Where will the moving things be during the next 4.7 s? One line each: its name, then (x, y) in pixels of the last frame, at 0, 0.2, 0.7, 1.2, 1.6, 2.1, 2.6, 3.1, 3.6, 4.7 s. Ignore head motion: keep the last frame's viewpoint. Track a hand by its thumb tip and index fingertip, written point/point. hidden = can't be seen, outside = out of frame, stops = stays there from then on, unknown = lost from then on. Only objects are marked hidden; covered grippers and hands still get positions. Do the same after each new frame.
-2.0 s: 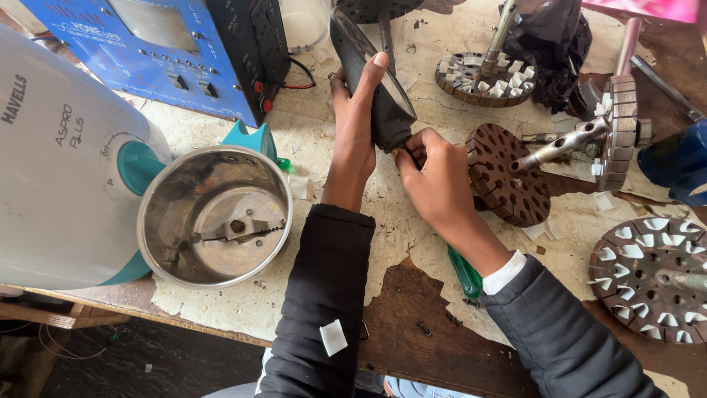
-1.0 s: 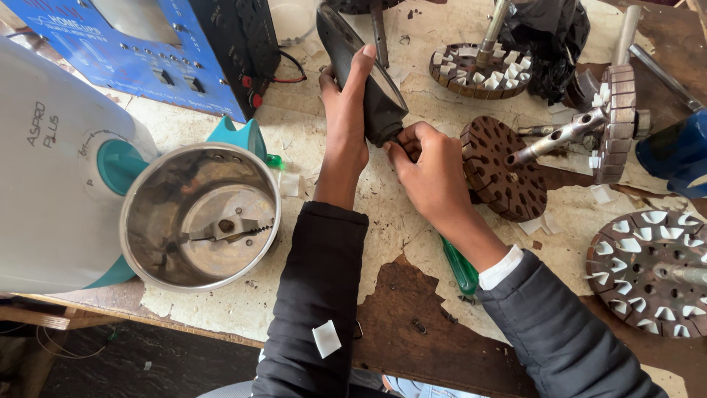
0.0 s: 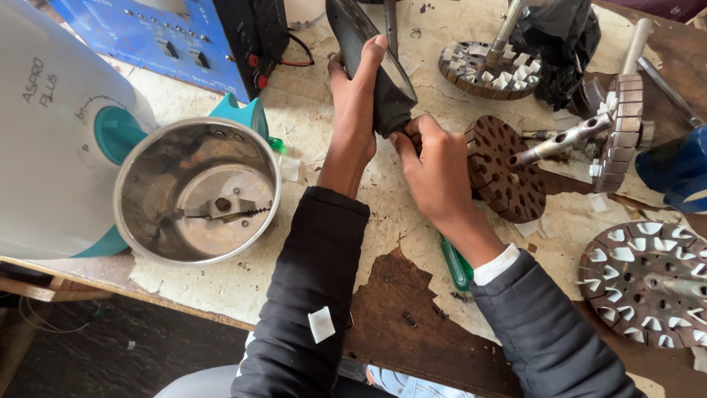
black rear-view mirror with bent stem: (379, 73) (376, 71) (379, 74) (380, 77) (378, 79) (385, 79) (383, 75) (383, 76) (390, 71) (362, 51)
left hand: (377, 45)/(365, 44) (372, 45)/(357, 49) (379, 43)/(361, 50) (380, 45)/(362, 56) (379, 49)/(359, 56) (389, 53)/(368, 60) (408, 59)/(355, 54) (401, 63)/(362, 72) (427, 86)/(348, 40) (380, 66)/(340, 34)
right hand: (395, 135)/(405, 137) (391, 135)/(403, 134) (396, 141)/(420, 118) (396, 137)/(417, 114) (395, 148)/(415, 118) (397, 146)/(416, 125) (397, 142)/(417, 124) (399, 143)/(417, 110) (409, 157)/(421, 126) (385, 192)/(401, 159)

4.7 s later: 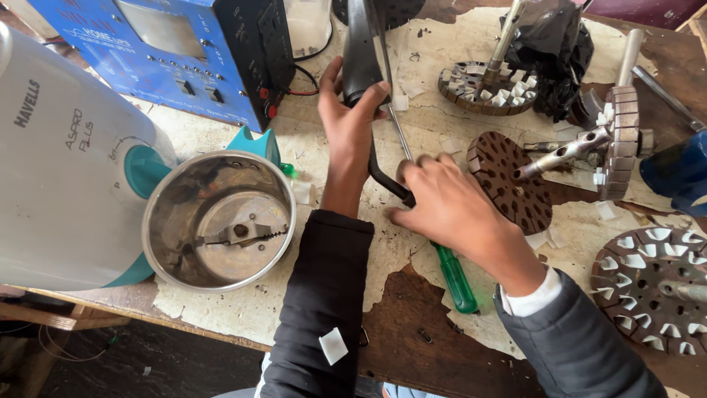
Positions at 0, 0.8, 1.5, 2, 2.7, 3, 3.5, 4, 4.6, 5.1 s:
black rear-view mirror with bent stem: (365, 75) (360, 82) (332, 79) stops
bare rusty fan stator with shaft: (509, 181) (509, 181) (509, 181) (502, 176) (445, 139) (442, 138) (443, 137) (428, 133) (394, 116) (394, 117)
left hand: (382, 87)/(342, 59) (379, 93)/(345, 50) (496, 147)/(477, 114) (472, 148)/(464, 141) (398, 84)/(407, 99) (403, 88)/(409, 111) (403, 91)/(407, 116) (391, 99)/(381, 82) (345, 90)/(346, 77) (359, 87)/(348, 66)
right hand: (393, 208)/(407, 174) (364, 192)/(369, 167) (555, 95)/(617, 55) (557, 62)/(554, 63) (486, 102)/(486, 94) (469, 103)/(491, 107) (462, 108)/(476, 97) (459, 122)/(465, 93) (477, 145)/(481, 127) (475, 145)/(481, 122)

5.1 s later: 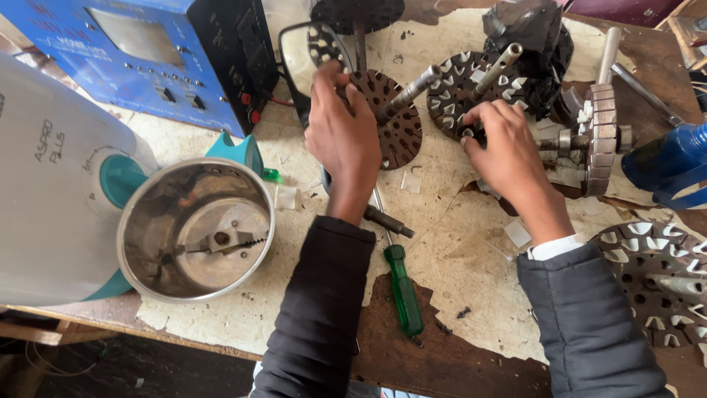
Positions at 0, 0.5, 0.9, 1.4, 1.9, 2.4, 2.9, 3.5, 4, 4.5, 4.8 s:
fan stator with white paper inserts and shaft: (475, 95) (472, 97) (469, 94) (465, 147) (478, 139) (440, 113) (473, 105) (477, 102) (484, 116) (477, 111) (478, 111)
left hand: (345, 90)/(333, 69) (377, 71)/(339, 42) (477, 134)/(479, 101) (444, 113)/(439, 105) (464, 129)/(445, 86) (464, 140)/(448, 119) (475, 138)/(456, 107) (479, 133)/(481, 77) (475, 130)/(463, 97) (467, 123)/(458, 91) (467, 122)/(454, 92)
right hand: (463, 144)/(468, 122) (473, 123)/(516, 66) (468, 132)/(501, 76) (520, 85)/(507, 115) (599, 98)/(555, 136) (518, 89)/(516, 88) (505, 81)/(503, 62) (499, 104)/(503, 67) (552, 66)/(525, 101) (594, 49)/(522, 116) (585, 55)/(518, 116)

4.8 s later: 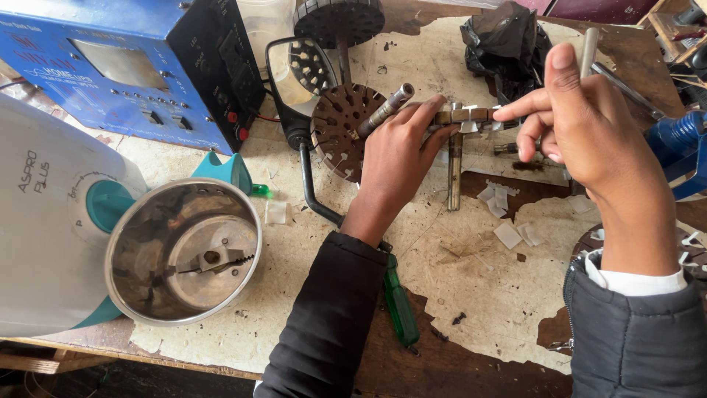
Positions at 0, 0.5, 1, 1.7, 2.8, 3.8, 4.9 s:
fan stator with white paper inserts and shaft: (462, 116) (453, 118) (448, 117) (430, 126) (477, 103) (463, 106) (474, 109)
left hand: (455, 127)/(441, 98) (449, 131)/(435, 98) (448, 130)/(436, 98) (432, 137)/(433, 94) (447, 145)/(471, 96) (434, 116)/(450, 89) (445, 116)/(452, 110)
right hand: (563, 56)/(504, 118) (458, 157)/(491, 168) (449, 199)/(479, 158) (409, 233)/(470, 167) (467, 123)/(480, 104) (445, 125)/(481, 116) (469, 125)/(482, 121)

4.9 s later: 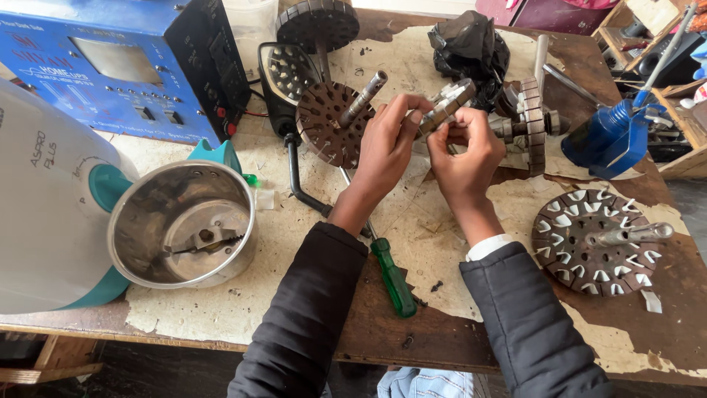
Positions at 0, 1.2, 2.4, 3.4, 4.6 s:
left hand: (419, 114)/(425, 109) (427, 118)/(431, 113) (423, 122)/(425, 120) (440, 121)/(452, 94) (442, 124)/(440, 118)
right hand: (440, 122)/(451, 117) (431, 135)/(448, 136) (439, 139)/(451, 143) (456, 119)/(466, 114) (459, 134)/(470, 144)

